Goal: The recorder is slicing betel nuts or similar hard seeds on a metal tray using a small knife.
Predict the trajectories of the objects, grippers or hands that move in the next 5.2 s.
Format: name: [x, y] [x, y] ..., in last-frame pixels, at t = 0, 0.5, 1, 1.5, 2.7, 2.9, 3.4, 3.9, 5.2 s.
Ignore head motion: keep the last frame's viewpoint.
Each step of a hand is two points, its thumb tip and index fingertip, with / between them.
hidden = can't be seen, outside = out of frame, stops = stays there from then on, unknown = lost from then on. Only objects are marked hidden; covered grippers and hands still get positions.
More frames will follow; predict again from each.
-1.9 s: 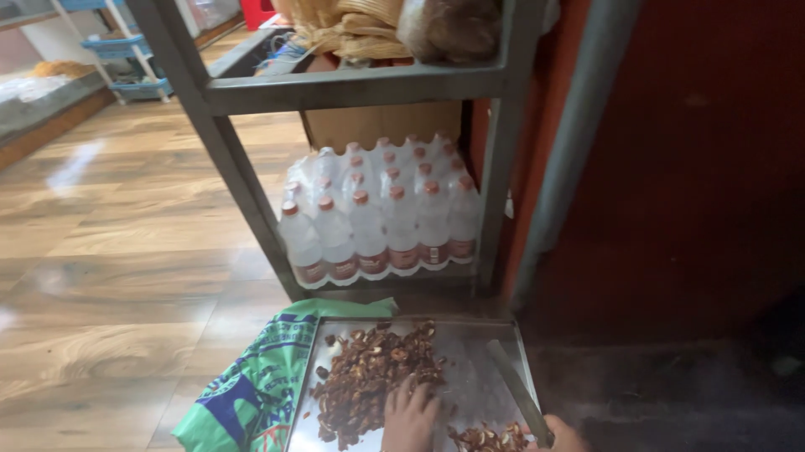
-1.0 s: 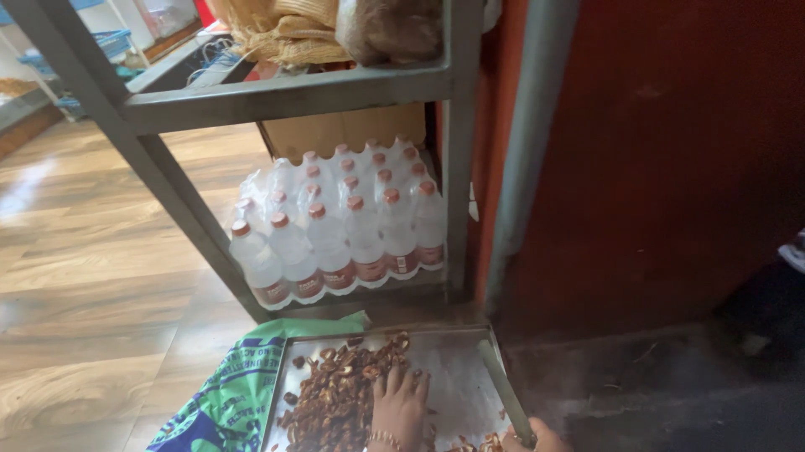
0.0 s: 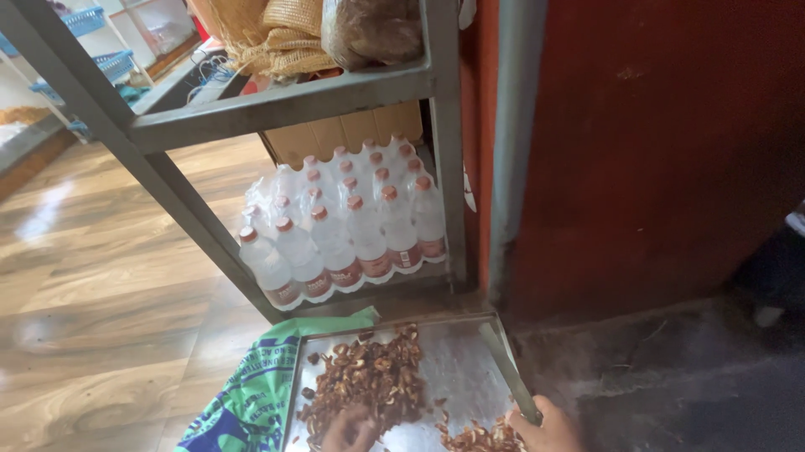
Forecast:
knife with a long dark blade: [514, 382] [489, 394] [502, 386] [485, 400] [501, 392] [511, 390] [525, 389] [508, 403] [511, 403]
brown nut piece: [351, 431] [454, 440] [466, 434] [471, 442] [477, 430] [482, 425] hidden hidden hidden
left hand: [374, 423]/[369, 407] [445, 436]/[445, 427] [451, 445]/[451, 429] [458, 439]/[457, 436] [471, 442]/[470, 439] [475, 449]/[471, 443] [447, 435]/[445, 432] outside outside/[494, 448]
right hand: [510, 417]/[519, 409] [474, 432]/[472, 425] [483, 427]/[480, 417] [475, 448]/[469, 432] [484, 431]/[482, 423] [492, 429]/[490, 421] [518, 425]/[512, 425] [511, 444]/[518, 451] [510, 441]/[520, 435]

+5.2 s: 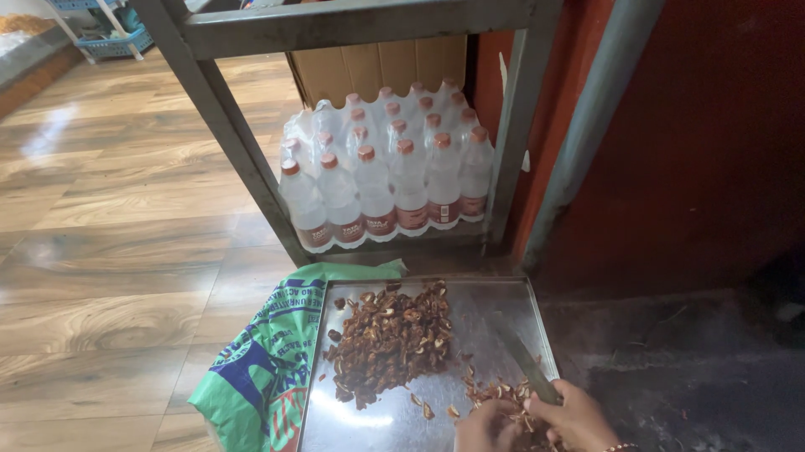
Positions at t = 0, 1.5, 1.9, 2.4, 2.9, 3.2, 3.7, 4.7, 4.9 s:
knife with a long dark blade: [532, 372] [529, 370] [523, 371] [527, 369] [534, 365] [535, 369] [535, 365] [527, 369] [524, 357]
small handful of brown nut pieces: hidden hidden hidden hidden hidden hidden hidden [430, 335] [487, 356]
left hand: [514, 429]/[509, 411] [436, 416]/[436, 404] [457, 419]/[454, 405] [466, 390]/[469, 360] [468, 393]/[476, 374] [429, 366]/[433, 338] [380, 344]/[378, 326] [424, 323]/[428, 328] [477, 357]/[478, 359]
right hand: [528, 407]/[537, 403] [535, 413]/[537, 398] [529, 412]/[530, 400] [529, 396]/[537, 393] [532, 393]/[542, 394] [535, 395]/[545, 392] [535, 393]/[545, 392] [525, 394]/[531, 397] [519, 381]/[514, 383]

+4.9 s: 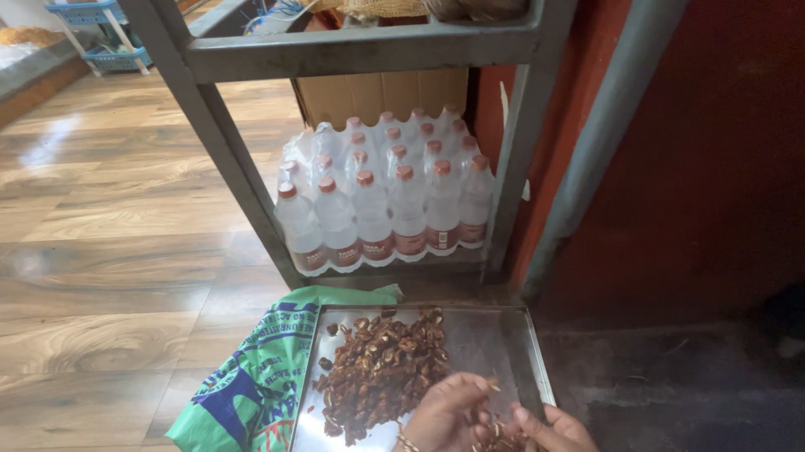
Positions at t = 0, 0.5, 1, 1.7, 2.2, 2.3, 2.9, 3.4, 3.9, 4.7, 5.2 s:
knife with a long dark blade: [526, 385] [550, 388] [542, 385] [547, 383] [558, 381] [566, 379] [531, 392] [524, 389] [528, 397] [529, 407] [560, 395]
small handful of brown nut pieces: [489, 385] [501, 413] [508, 415] [485, 398] [500, 423] [497, 422] [502, 417] [499, 416] [504, 425] outside hidden
left hand: [479, 386]/[481, 388] [487, 398]/[499, 399] [497, 410]/[505, 400] [461, 363]/[497, 385] [472, 369]/[519, 403] [464, 364]/[508, 395] [469, 367]/[505, 383] [465, 362]/[494, 369] [456, 357]/[481, 359] outside outside
right hand: [521, 410]/[515, 413] [532, 421]/[530, 416] [524, 415]/[524, 416] [531, 425]/[537, 415] [527, 411]/[527, 405] [537, 410]/[537, 406] [510, 419]/[518, 416] [507, 425]/[506, 409] [507, 430]/[508, 414] outside/[512, 441] [546, 444]/[544, 433]

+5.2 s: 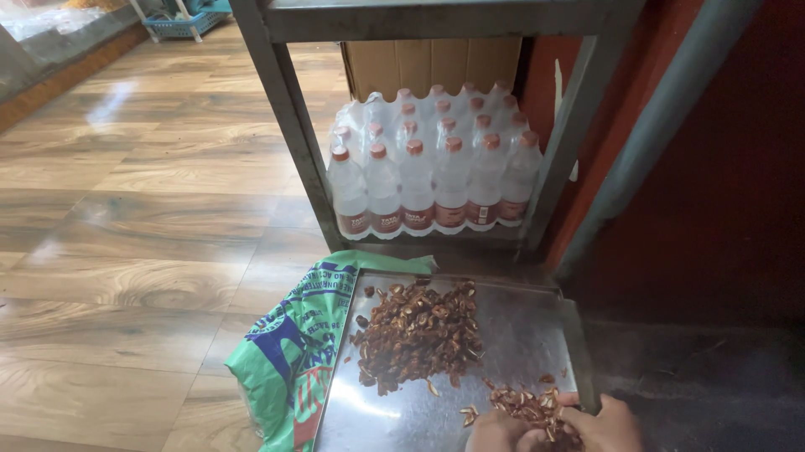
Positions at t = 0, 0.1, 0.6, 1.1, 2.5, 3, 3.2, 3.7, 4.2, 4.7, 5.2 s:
knife with a long dark blade: [580, 368] [570, 371] [558, 372] [577, 363] [576, 370] [572, 375] [563, 373] [561, 364] [563, 365] [537, 371] [584, 368]
brown nut piece: hidden hidden hidden hidden hidden hidden hidden [450, 375] [521, 399] [528, 411] [548, 405]
left hand: [536, 439]/[530, 430] [540, 446]/[534, 430] [504, 412]/[496, 399] [447, 397]/[445, 391] [503, 421]/[502, 400] [491, 411]/[489, 389] [457, 385]/[449, 373] [458, 384]/[451, 377] [515, 407]/[510, 396] [523, 419]/[521, 412] [508, 414]/[516, 411]
right hand: [561, 411]/[560, 401] [560, 411]/[558, 406] [551, 420]/[552, 403] [562, 401]/[568, 397] [559, 396]/[568, 400] [571, 398]/[578, 391] [569, 398]/[573, 389] [568, 392]/[568, 384] [534, 399]/[537, 387] [529, 411]/[531, 390] [556, 403]/[559, 395]

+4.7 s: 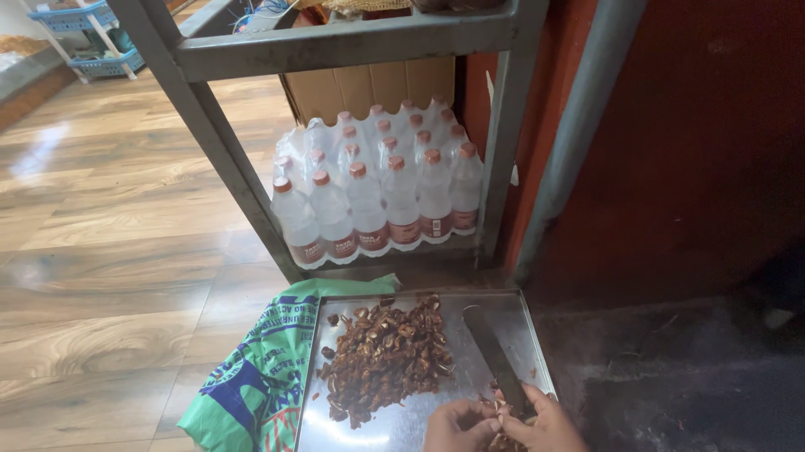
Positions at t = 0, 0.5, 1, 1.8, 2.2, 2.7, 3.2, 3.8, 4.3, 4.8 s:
knife with a long dark blade: [503, 373] [546, 363] [520, 378] [531, 372] [530, 372] [547, 354] [547, 357] [578, 355] [532, 359] [520, 366]
brown nut piece: [499, 416] [517, 406] hidden hidden hidden hidden hidden hidden hidden hidden
brown nut piece: hidden hidden hidden hidden hidden [511, 380] [511, 387] [537, 376] [513, 392] [506, 388]
left hand: [495, 424]/[492, 417] [482, 421]/[489, 417] [507, 446]/[491, 427] [439, 379]/[435, 362] [438, 369]/[437, 363] [505, 385]/[501, 377] [506, 390]/[509, 391] [499, 421]/[503, 418] [515, 405]/[510, 395] [504, 391]/[501, 394]
right hand: [500, 415]/[500, 393] [524, 402]/[526, 394] [528, 430]/[531, 411] [531, 404]/[534, 401] [532, 404]/[535, 404] [521, 384]/[519, 387] [518, 394]/[518, 389] [547, 375]/[545, 371] [520, 392]/[519, 389] [514, 400]/[515, 394]

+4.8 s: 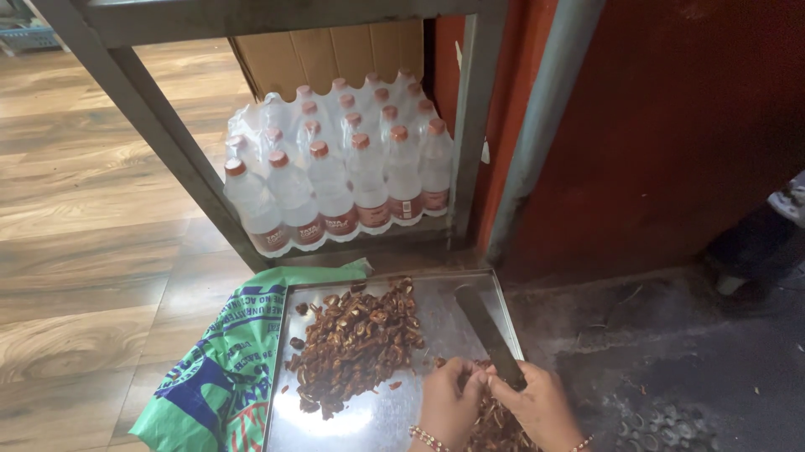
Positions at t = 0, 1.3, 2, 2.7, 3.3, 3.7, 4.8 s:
knife with a long dark blade: [497, 348] [510, 352] [513, 351] [518, 355] [538, 338] [517, 346] [528, 337]
brown nut piece: hidden hidden [442, 368] [490, 381] [510, 373] hidden hidden
left hand: [481, 374]/[479, 377] [476, 407]/[482, 397] [440, 371]/[444, 360] [482, 391]/[480, 374] [473, 395]/[472, 384] [502, 433]/[503, 422] [457, 367]/[457, 362]
right hand: [492, 382]/[493, 376] [507, 389]/[517, 395] [506, 397]/[508, 394] [496, 392]/[521, 373] [519, 369]/[520, 365] [511, 388]/[518, 384] [517, 371]/[521, 372]

